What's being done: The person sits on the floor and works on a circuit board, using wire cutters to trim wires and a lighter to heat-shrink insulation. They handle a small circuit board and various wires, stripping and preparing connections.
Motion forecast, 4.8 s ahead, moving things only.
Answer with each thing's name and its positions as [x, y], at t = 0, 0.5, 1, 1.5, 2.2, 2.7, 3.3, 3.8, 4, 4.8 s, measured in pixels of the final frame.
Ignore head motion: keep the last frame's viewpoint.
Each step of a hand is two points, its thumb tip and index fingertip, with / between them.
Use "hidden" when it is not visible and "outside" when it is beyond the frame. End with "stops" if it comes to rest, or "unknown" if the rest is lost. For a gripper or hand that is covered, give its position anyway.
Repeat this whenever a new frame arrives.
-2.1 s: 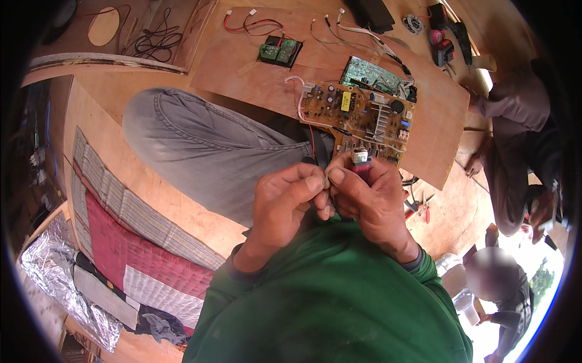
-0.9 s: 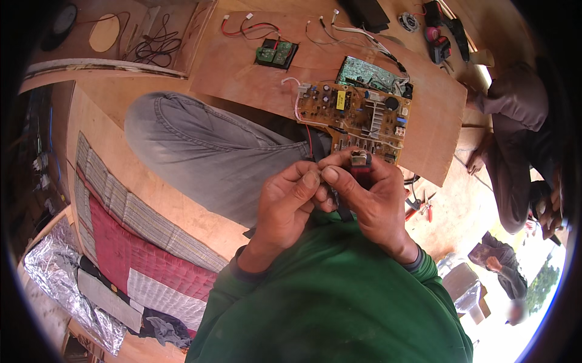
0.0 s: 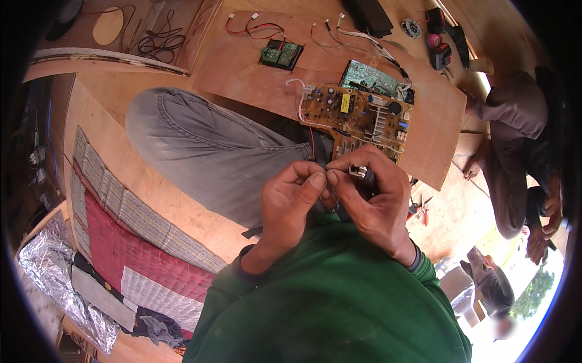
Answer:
red lighter with metal top: [361, 174] [356, 194] [363, 178] [369, 168] [367, 166] [361, 157] [360, 157] [360, 160] [364, 162] [355, 176]
right hand: [337, 177]/[337, 168] [332, 184]/[341, 172] [336, 179]/[339, 171] [338, 176]/[336, 172] [342, 173]/[336, 158] [335, 171]/[328, 164] [334, 170]/[327, 163] [336, 172]/[328, 173] [336, 171]/[330, 172] [333, 180]/[334, 167]

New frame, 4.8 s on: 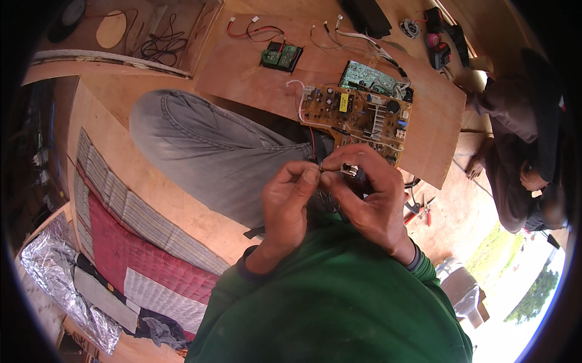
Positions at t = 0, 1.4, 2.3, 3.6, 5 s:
red lighter with metal top: [354, 173] [356, 179] [354, 184] [357, 179] [368, 169]
thin dark wire: [321, 171] [322, 170] [320, 172] [332, 180] [334, 173]
left hand: [307, 174]/[317, 167] [311, 175]/[315, 165] [312, 176]/[310, 169] [326, 188]/[323, 177] [326, 186]/[321, 159]
right hand: [333, 178]/[333, 165] [330, 178]/[335, 168] [327, 180]/[335, 171] [335, 187]/[342, 175] [346, 180]/[345, 165]

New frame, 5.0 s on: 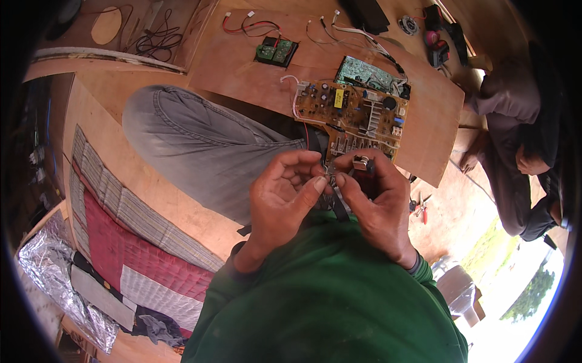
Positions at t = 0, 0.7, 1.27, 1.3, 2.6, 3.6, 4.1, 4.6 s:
red lighter with metal top: [363, 166] [357, 178] [354, 177] [353, 177] [381, 172] [344, 212] [412, 223] [390, 216]
thin dark wire: [328, 171] [327, 169] [327, 174] [327, 174] [331, 172] [337, 184] [354, 198] [353, 195]
left hand: [320, 183]/[315, 155] [321, 182]/[315, 159] [322, 182]/[323, 168] [322, 183]/[322, 169] [312, 172]/[316, 166] [330, 185]/[329, 186] [340, 199]/[340, 192] [339, 199]/[337, 189]
right hand: [340, 178]/[340, 163] [340, 179]/[341, 171] [343, 183]/[337, 170] [342, 185]/[337, 171] [355, 173]/[362, 161] [342, 193]/[347, 182] [391, 199]/[395, 195] [365, 203]/[374, 187]

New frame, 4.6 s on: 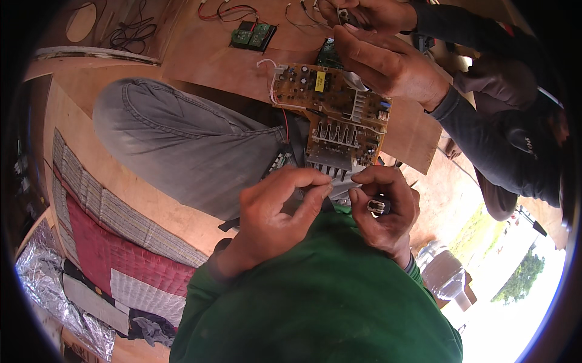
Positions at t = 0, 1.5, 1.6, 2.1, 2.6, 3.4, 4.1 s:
red lighter with metal top: [378, 206] [362, 196] [360, 197] [354, 205] [343, 225] [361, 195] [357, 188]
thin dark wire: [338, 184] [324, 177] [324, 177] [329, 175] [326, 177] [323, 172] [317, 179]
left hand: [323, 189]/[320, 178] [315, 178]/[320, 177] [314, 178]/[319, 174] [320, 180]/[320, 173] [319, 178]/[326, 173] [314, 174]/[323, 170] [311, 176]/[321, 177]
right hand: [351, 192]/[361, 175] [331, 184]/[330, 173] [331, 185]/[333, 173] [336, 180]/[340, 169] [335, 191]/[337, 177] [327, 182]/[332, 167] [328, 188]/[326, 175]

